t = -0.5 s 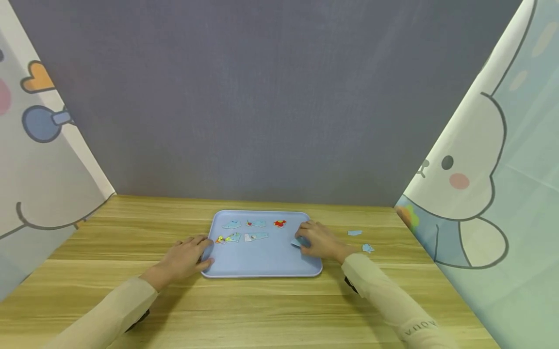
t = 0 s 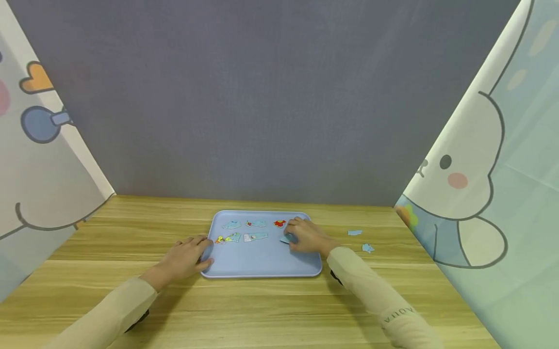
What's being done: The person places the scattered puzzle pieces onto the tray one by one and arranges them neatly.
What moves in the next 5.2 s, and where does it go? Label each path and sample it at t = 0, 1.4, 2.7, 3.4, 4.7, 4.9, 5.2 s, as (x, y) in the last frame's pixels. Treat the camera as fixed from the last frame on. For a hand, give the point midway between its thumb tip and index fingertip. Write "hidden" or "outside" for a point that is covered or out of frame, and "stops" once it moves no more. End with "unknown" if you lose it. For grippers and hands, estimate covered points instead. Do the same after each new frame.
right hand: (287, 245) (278, 241) (307, 236) (329, 237) (357, 238) stops

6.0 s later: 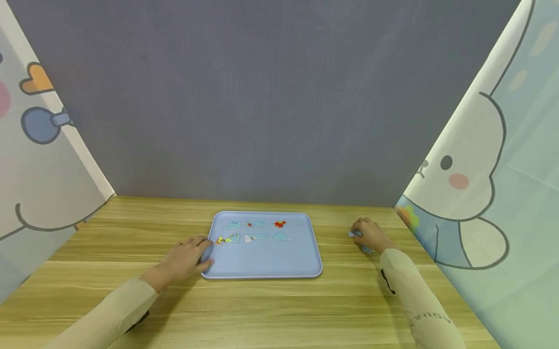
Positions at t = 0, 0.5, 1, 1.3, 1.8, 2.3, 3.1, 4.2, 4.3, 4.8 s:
elongated light blue puzzle piece: (355, 234) (355, 235) (356, 234) (355, 235) (351, 233) (345, 233) (329, 236) (289, 246) (284, 246) (262, 251)
right hand: (356, 239) (355, 240) (356, 240) (356, 240) (353, 239) (346, 238) (329, 242) (285, 252) (280, 253) (258, 258)

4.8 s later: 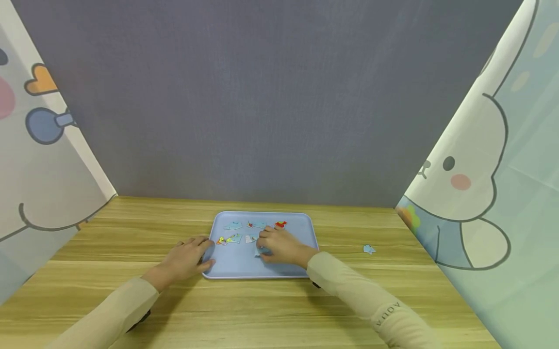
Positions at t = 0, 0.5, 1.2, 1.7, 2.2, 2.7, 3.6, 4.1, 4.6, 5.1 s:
elongated light blue puzzle piece: (263, 251) (248, 250) (232, 253) (228, 253) stops
right hand: (258, 258) (242, 256) (225, 259) (219, 260) (218, 260) (220, 261) (245, 260) (266, 260) (289, 257) (311, 254)

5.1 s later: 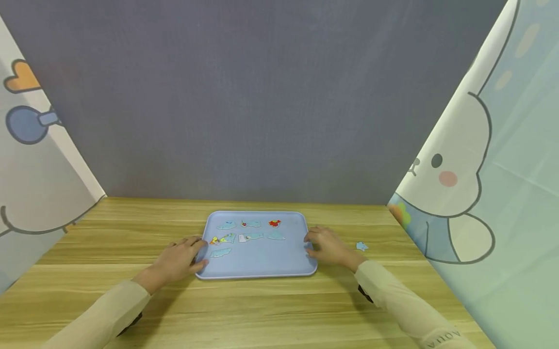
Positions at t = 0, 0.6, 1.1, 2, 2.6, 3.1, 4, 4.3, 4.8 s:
right hand: (305, 252) (330, 251) (349, 251) (361, 251) stops

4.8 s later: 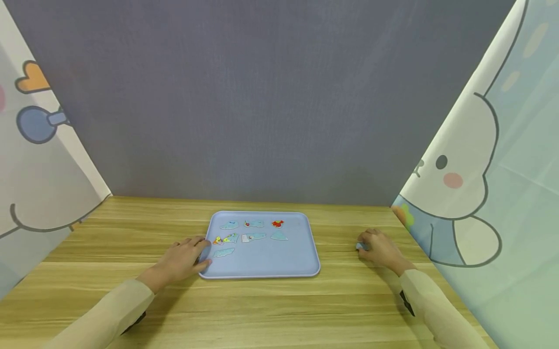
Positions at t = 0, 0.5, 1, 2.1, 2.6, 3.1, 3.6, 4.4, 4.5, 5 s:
spiky light blue puzzle piece: (361, 246) (351, 244) (337, 244) (301, 250) (284, 252) (269, 250) (256, 250) (251, 251) stops
right hand: (362, 251) (352, 249) (336, 250) (296, 257) (278, 258) (263, 257) (249, 258) stops

